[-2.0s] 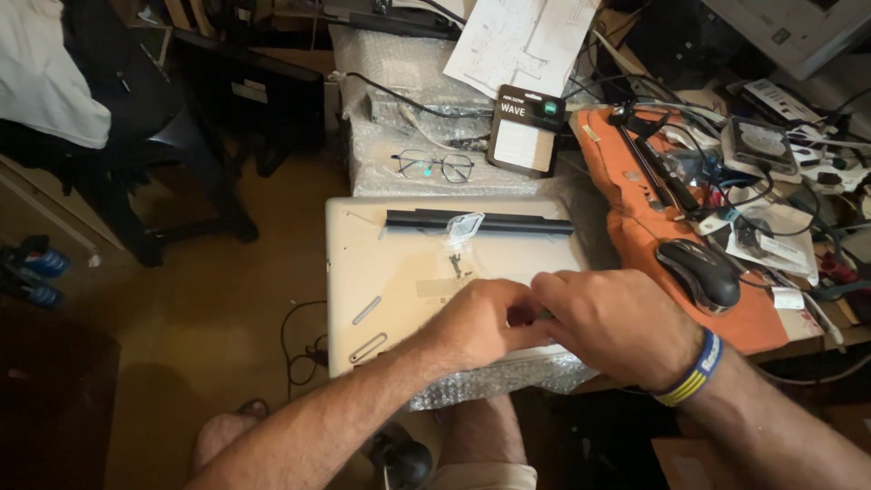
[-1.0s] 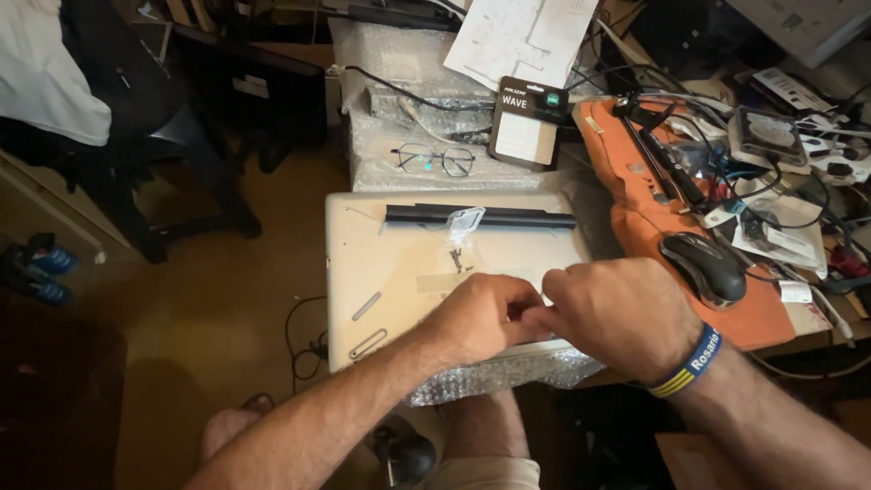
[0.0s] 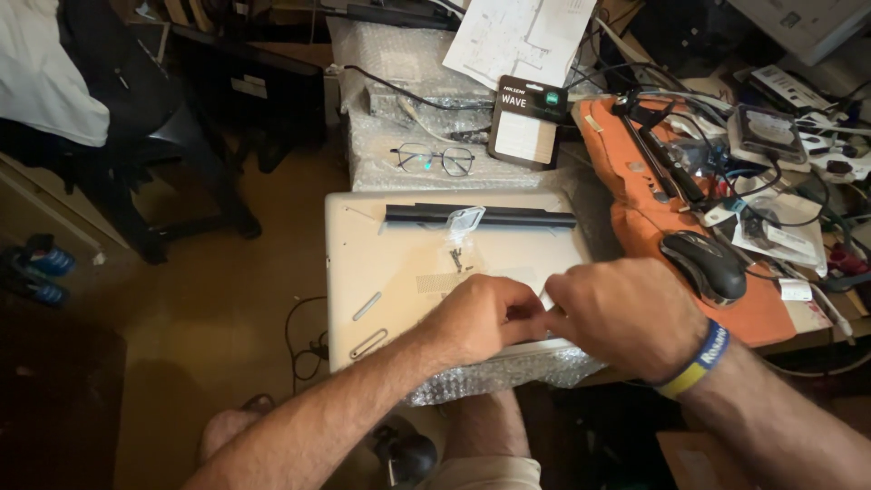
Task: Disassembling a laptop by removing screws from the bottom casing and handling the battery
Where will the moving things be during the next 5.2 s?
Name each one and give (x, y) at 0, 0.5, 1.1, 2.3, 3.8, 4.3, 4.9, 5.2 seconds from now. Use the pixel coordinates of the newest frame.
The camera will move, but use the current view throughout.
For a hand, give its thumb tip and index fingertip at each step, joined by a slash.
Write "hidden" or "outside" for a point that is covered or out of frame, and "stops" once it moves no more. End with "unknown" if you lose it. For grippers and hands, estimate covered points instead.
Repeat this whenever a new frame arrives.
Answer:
green and black screwdriver: hidden hidden (548, 306) (531, 265) (545, 256) (550, 264) (544, 278) (537, 281)
left hand: (544, 325)/(540, 320) (544, 328)/(539, 321) (548, 333)/(548, 325) (271, 439)/(274, 390) (481, 264)/(471, 259) (479, 268)/(479, 265) (468, 284)/(459, 289) (467, 305)/(468, 307)
right hand: (537, 324)/(565, 304) (529, 324)/(546, 304) (547, 319)/(564, 301) (544, 268)/(547, 263) (566, 256)/(566, 252) (568, 265)/(569, 259) (567, 290)/(569, 273) (547, 280)/(558, 272)

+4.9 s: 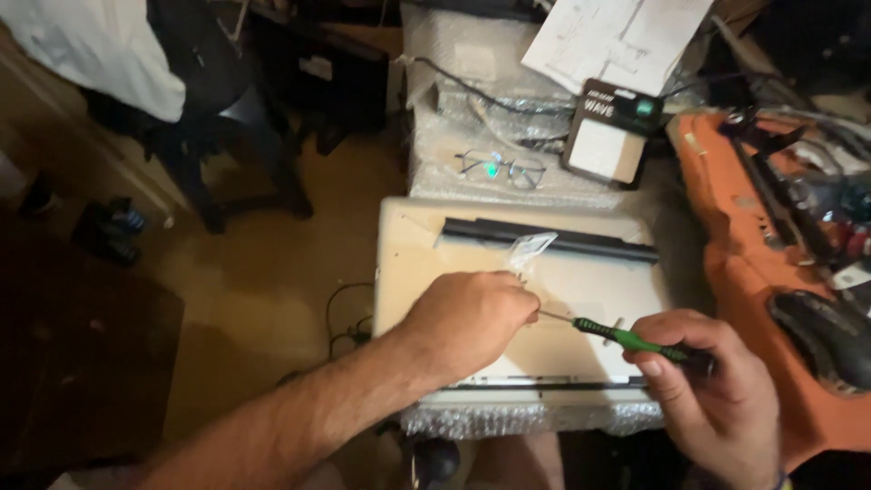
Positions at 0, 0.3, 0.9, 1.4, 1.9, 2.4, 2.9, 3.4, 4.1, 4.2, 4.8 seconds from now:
green and black screwdriver: (623, 336) (614, 338) (535, 376) (526, 367) (517, 368) (522, 363) (508, 360) (506, 366) (500, 376) (515, 369) (498, 373)
left hand: (527, 320)/(516, 324) (523, 345)/(524, 346) (467, 383)/(495, 368) (456, 381)/(491, 374) (448, 384)/(492, 377) (474, 391)/(492, 380) (503, 397)/(491, 378) (509, 390)/(494, 380) (501, 403)/(504, 385) (506, 412)/(501, 376) (506, 417)/(502, 380)
right hand: (653, 357)/(656, 335) (627, 341)/(642, 332) (540, 391)/(549, 361) (531, 379)/(537, 351) (520, 384)/(522, 358) (500, 381)/(528, 358) (497, 370)/(539, 350) (480, 385)/(532, 354) (485, 394)/(510, 364) (485, 383)/(518, 367) (484, 396)/(514, 364)

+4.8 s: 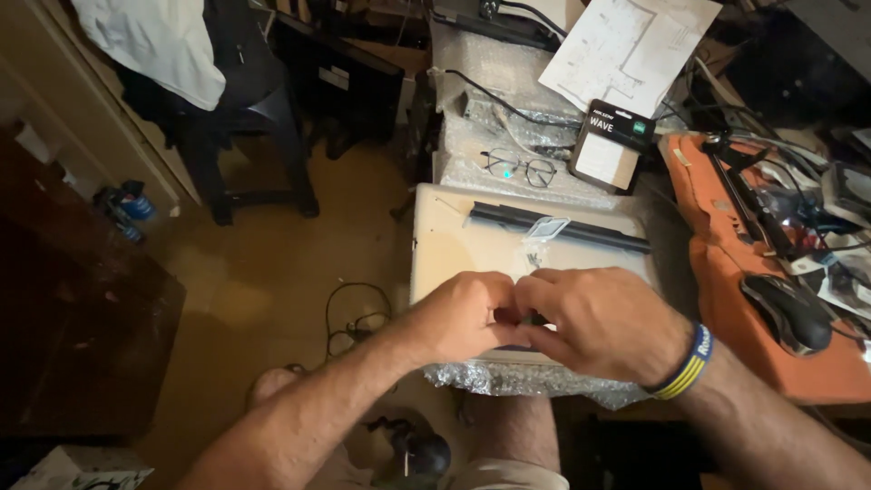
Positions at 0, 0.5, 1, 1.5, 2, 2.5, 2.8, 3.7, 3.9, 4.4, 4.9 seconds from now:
left hand: (534, 350)/(527, 324) (531, 331)/(517, 337) (534, 336)/(519, 333) (529, 345)/(511, 336) (531, 341)/(519, 336) (520, 329)/(520, 307) (477, 226)/(497, 233) (531, 341)/(513, 324) (528, 346)/(517, 326) (534, 345)/(520, 327) (536, 346)/(521, 329)

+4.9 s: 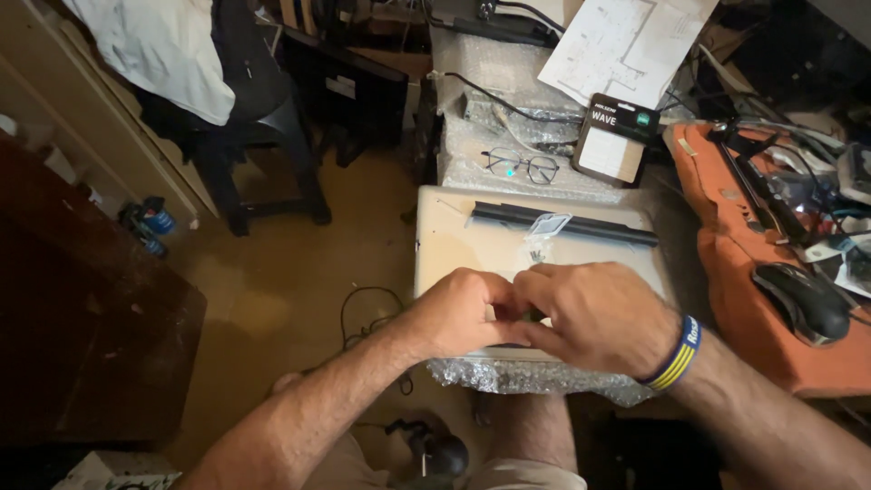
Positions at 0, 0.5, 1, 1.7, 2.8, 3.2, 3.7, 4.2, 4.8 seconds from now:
green and black screwdriver: (528, 314) (527, 316) (533, 308) (616, 279) (631, 290) (641, 304) (616, 318) (612, 321) (611, 311)
small screw: hidden hidden hidden (550, 270) (547, 266) (546, 265) (524, 273) stops
left hand: (537, 340)/(522, 324) (535, 333)/(519, 321) (527, 340)/(521, 324) (342, 386)/(361, 349) (554, 282)/(548, 276) (542, 267)/(545, 271) (512, 263)/(517, 275) stops
right hand: (511, 334)/(537, 310) (514, 329)/(534, 308) (525, 323)/(550, 306) (620, 283)/(628, 280) (630, 295)/(640, 290) (644, 312)/(654, 300) (619, 335)/(634, 320) (614, 339)/(629, 320) (612, 320)/(617, 311)

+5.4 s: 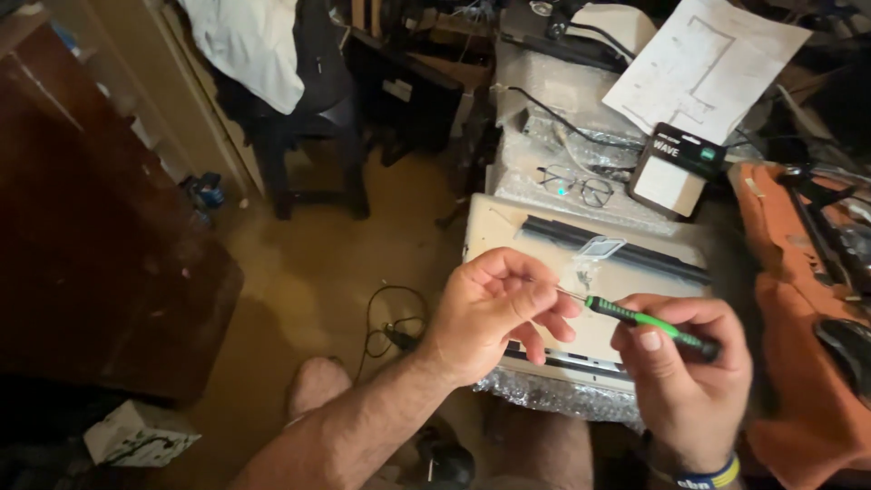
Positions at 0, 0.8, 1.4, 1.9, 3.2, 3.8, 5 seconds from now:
green and black screwdriver: (642, 320) (523, 317) (517, 315) (509, 317) (498, 312) stops
small screw: (524, 310) (471, 338) (470, 335) hidden hidden hidden hidden
left hand: (540, 289)/(541, 281) (462, 342)/(453, 371) (463, 344)/(455, 367) (464, 343)/(452, 369) stops
right hand: (647, 333)/(664, 323) (523, 330)/(528, 314) (517, 327)/(519, 315) (498, 328)/(514, 313) (466, 322)/(511, 307) (477, 328)/(519, 312) (479, 324)/(516, 307)

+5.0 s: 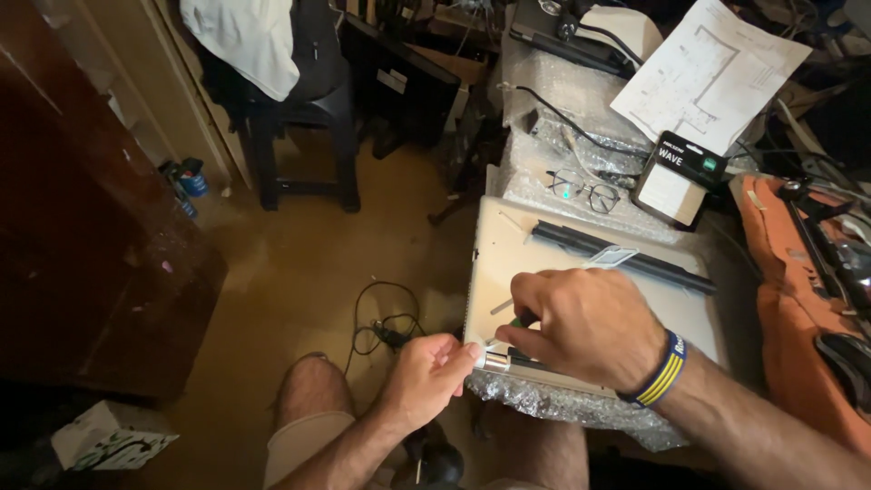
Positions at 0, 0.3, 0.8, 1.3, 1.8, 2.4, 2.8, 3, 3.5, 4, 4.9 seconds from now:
green and black screwdriver: (521, 320) (522, 322) (525, 320) (732, 332) (666, 323) (696, 330) (708, 349) (719, 358) (745, 395) (794, 376) (703, 319)
small screw: hidden hidden hidden hidden (603, 294) (617, 298) (629, 315) (636, 321) (665, 330) (696, 340) (649, 315)
left hand: (476, 348)/(458, 378) (477, 349)/(459, 378) (477, 349)/(462, 377) (487, 369)/(496, 340) (478, 361)/(493, 339) (580, 310)/(582, 296) (635, 326)/(633, 310) (640, 327)/(636, 321) (667, 357)/(663, 353) (681, 351)/(661, 344) (660, 291)/(649, 266)
right hand: (498, 332)/(536, 316) (500, 339)/(534, 319) (503, 329)/(543, 321) (728, 335)/(753, 335) (674, 329)/(686, 328) (708, 334)/(711, 337) (727, 355)/(723, 357) (737, 365)/(733, 367) (768, 402)/(769, 403) (809, 388)/(830, 387) (704, 327)/(720, 316)

